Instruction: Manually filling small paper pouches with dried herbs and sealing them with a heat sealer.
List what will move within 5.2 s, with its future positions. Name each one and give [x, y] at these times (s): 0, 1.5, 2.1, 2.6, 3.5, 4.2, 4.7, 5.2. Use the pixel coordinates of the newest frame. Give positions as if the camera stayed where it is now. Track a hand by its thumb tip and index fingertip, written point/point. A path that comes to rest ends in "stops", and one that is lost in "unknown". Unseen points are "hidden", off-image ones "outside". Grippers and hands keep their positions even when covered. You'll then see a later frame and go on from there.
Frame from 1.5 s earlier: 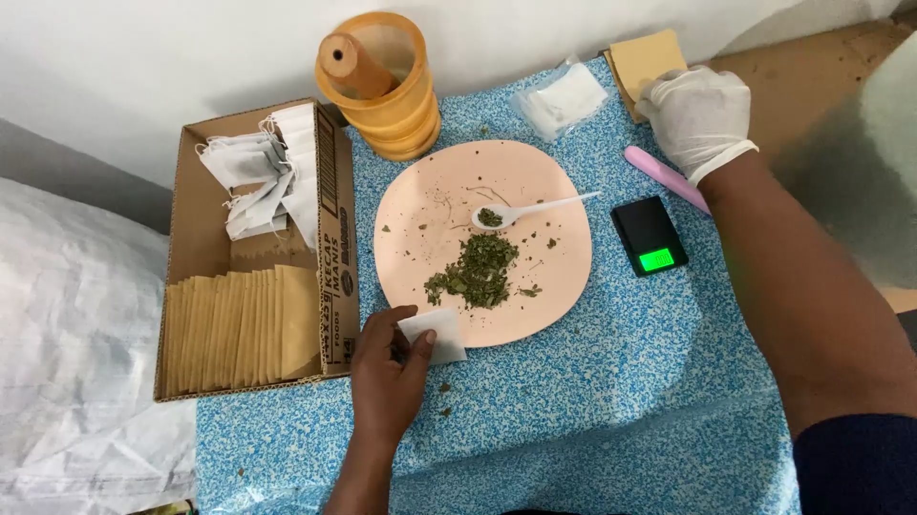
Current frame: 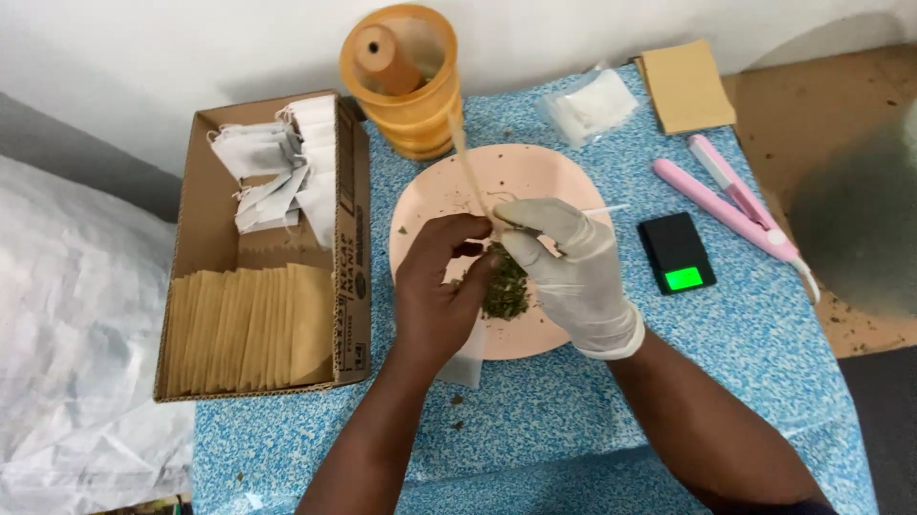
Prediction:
brown kraft paper pouch: [474, 179] [461, 198] [469, 198] [466, 198] [470, 199] [476, 201] stops
left hand: [492, 248]/[485, 218] [473, 251]/[464, 234] [476, 262]/[472, 247] [469, 250]/[462, 236] [470, 249]/[472, 239] [481, 260]/[472, 241] [463, 250]/[472, 237] [474, 256]/[470, 237]
right hand: [496, 228]/[500, 206] [477, 261]/[481, 234] [486, 274]/[487, 242] [482, 265]/[484, 245] [491, 274]/[485, 254] [487, 278]/[488, 234] [479, 276]/[484, 248] [469, 277]/[480, 240]

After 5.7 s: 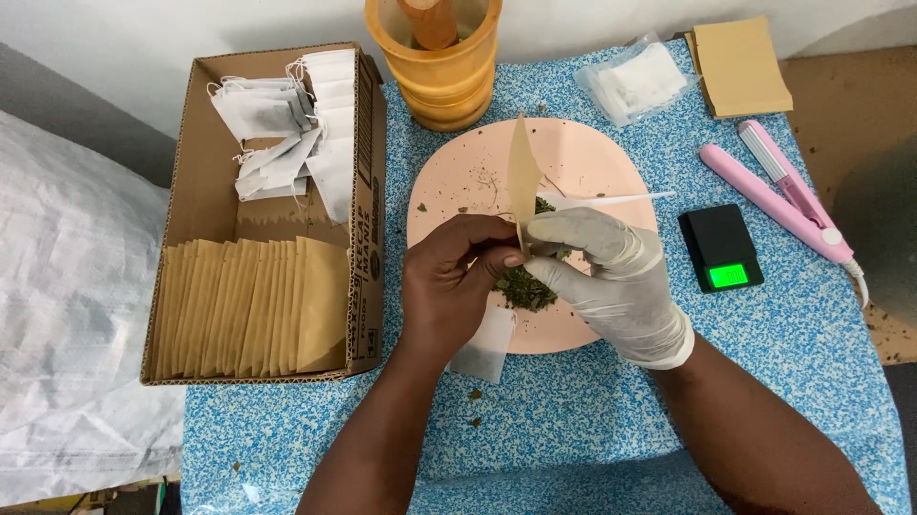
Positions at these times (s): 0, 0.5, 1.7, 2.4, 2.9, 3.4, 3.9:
right hand: [513, 259]/[527, 220] [507, 253]/[526, 215] [531, 238]/[539, 205] [530, 239]/[535, 204] [526, 260]/[537, 213] [520, 277]/[531, 223] [524, 273]/[528, 223]

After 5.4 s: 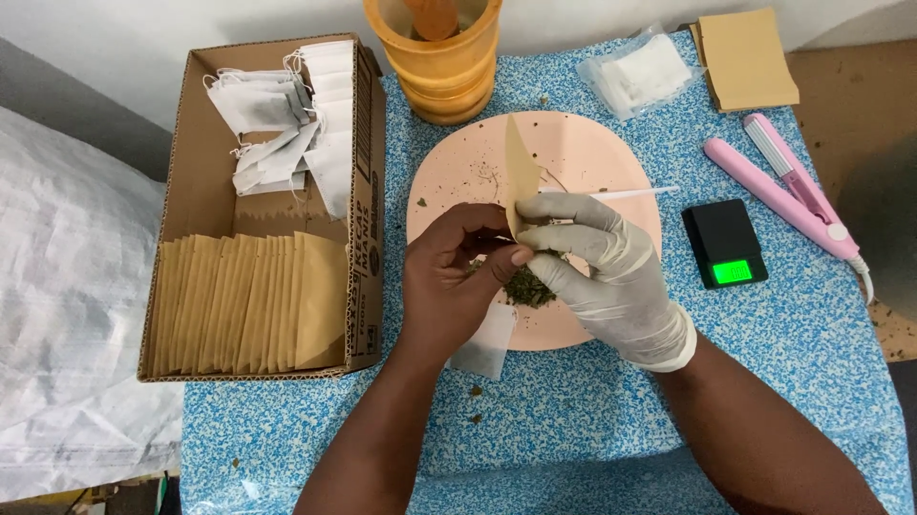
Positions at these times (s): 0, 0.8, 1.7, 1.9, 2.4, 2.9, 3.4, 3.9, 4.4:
brown kraft paper pouch: [520, 179] [519, 179] [523, 181] [525, 187] [545, 206] [539, 214] [530, 208] [529, 191] [510, 194]
left hand: [533, 253]/[509, 211] [532, 247]/[522, 216] [523, 250]/[516, 229] [515, 238]/[512, 230] [490, 247]/[487, 242] [479, 228]/[456, 199] [484, 228]/[461, 212] [510, 242]/[491, 216] [529, 240]/[512, 211]
right hand: [522, 254]/[523, 228] [516, 258]/[526, 212] [538, 246]/[535, 223] [535, 249]/[531, 216] [541, 222]/[586, 151] [578, 206]/[607, 146] [593, 200]/[642, 148] [525, 255]/[542, 205] [527, 236]/[535, 204]

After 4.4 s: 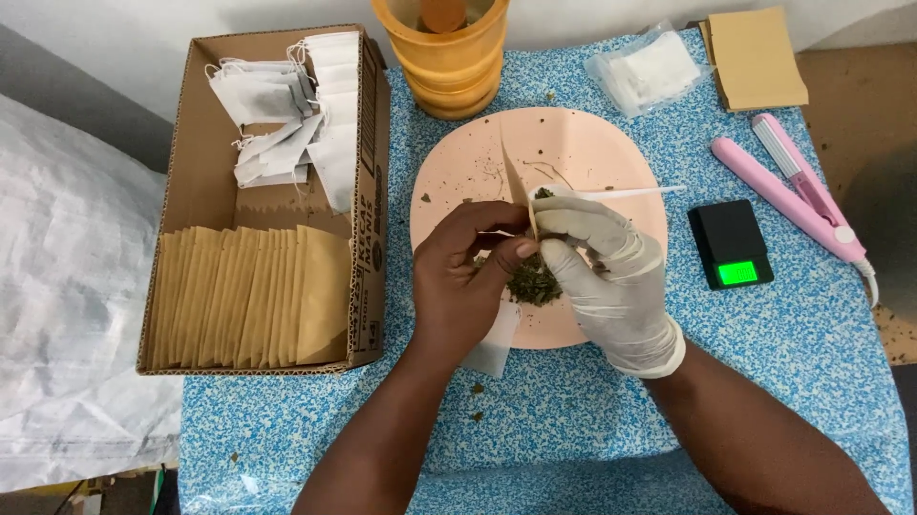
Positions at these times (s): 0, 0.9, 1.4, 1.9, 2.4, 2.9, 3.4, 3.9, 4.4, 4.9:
brown kraft paper pouch: [519, 190] [514, 195] [488, 196] [492, 211] [475, 190] [488, 171] [472, 214] [469, 220] [493, 217] [518, 211]
left hand: [537, 237]/[521, 207] [533, 237]/[521, 210] [515, 231]/[512, 229] [512, 247]/[518, 238] [493, 236]/[496, 240] [516, 241]/[516, 250] [434, 220]/[480, 171] [502, 227]/[501, 180] [467, 191]/[453, 142] [469, 195]/[466, 150]
right hand: [535, 234]/[544, 201] [526, 251]/[540, 209] [540, 245]/[530, 218] [549, 244]/[531, 221] [540, 245]/[520, 226] [542, 226]/[530, 219] [530, 252]/[527, 246] [515, 250]/[518, 242] [552, 234]/[538, 243] [535, 230]/[538, 213]

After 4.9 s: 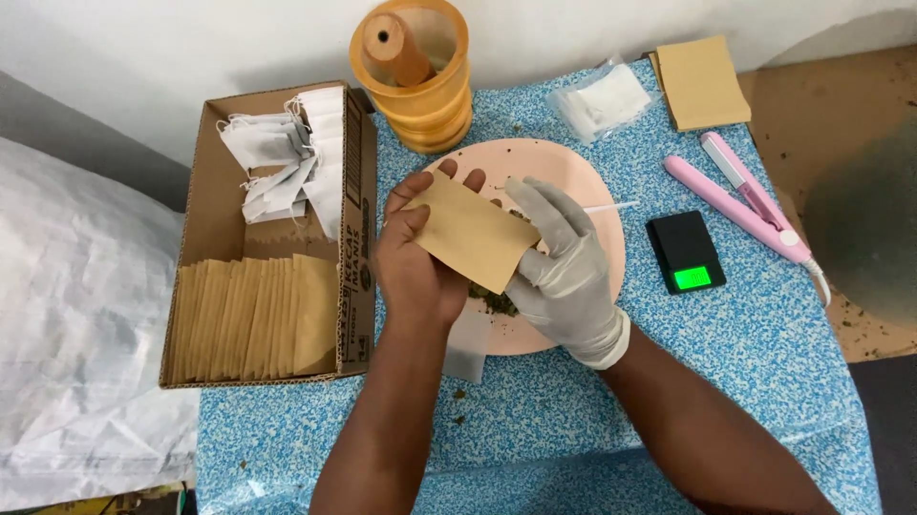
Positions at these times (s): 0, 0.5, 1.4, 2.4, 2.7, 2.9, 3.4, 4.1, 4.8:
brown kraft paper pouch: [470, 230] [469, 240] [459, 244] [413, 230] [424, 234] [450, 241] [457, 247] [450, 245] [476, 255]
left hand: [429, 219]/[426, 182] [427, 210]/[431, 201] [409, 219]/[421, 186] [396, 213]/[368, 177] [409, 217]/[380, 174] [434, 224]/[406, 169] [402, 214]/[417, 180] [413, 216]/[413, 185] [488, 310]/[490, 200]
right hand: [485, 246]/[484, 232] [476, 270]/[511, 184] [470, 266]/[508, 182] [475, 271]/[473, 245] [477, 264]/[458, 248] [479, 269]/[465, 238] [485, 281]/[464, 249] [487, 278]/[462, 250] [496, 272]/[485, 251]

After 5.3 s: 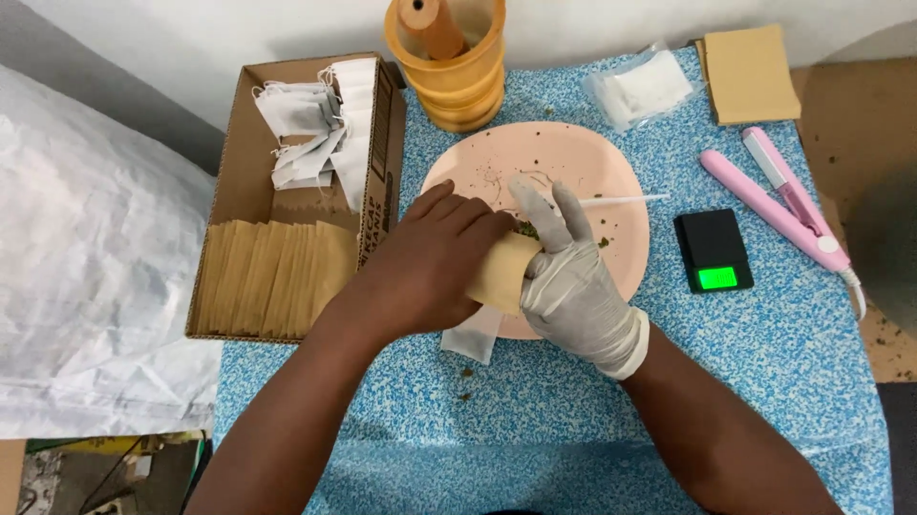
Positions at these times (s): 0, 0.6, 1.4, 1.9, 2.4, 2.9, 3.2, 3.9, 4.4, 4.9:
brown kraft paper pouch: [476, 265] [416, 275] [415, 315] [429, 301] [493, 223] stops
white filled tea bag: [473, 326] [473, 326] [473, 328] [482, 305] [574, 190] [559, 204] [562, 205] [556, 202] [547, 205] [535, 223]
left hand: [470, 299]/[515, 226] [437, 291]/[424, 218] [443, 329]/[422, 259] [450, 319]/[434, 249] [507, 246]/[485, 181] [510, 250]/[482, 178] [513, 258]/[486, 179] [508, 258]/[485, 178] [507, 252]/[478, 177] [505, 262]/[483, 179]
right hand: [531, 257]/[516, 244] [517, 252]/[499, 237] [481, 304]/[472, 277] [481, 295]/[460, 265] [604, 200]/[619, 133] [598, 203]/[599, 143] [597, 201]/[597, 146] [586, 206]/[589, 156] [572, 209]/[584, 161] [545, 224]/[565, 162]

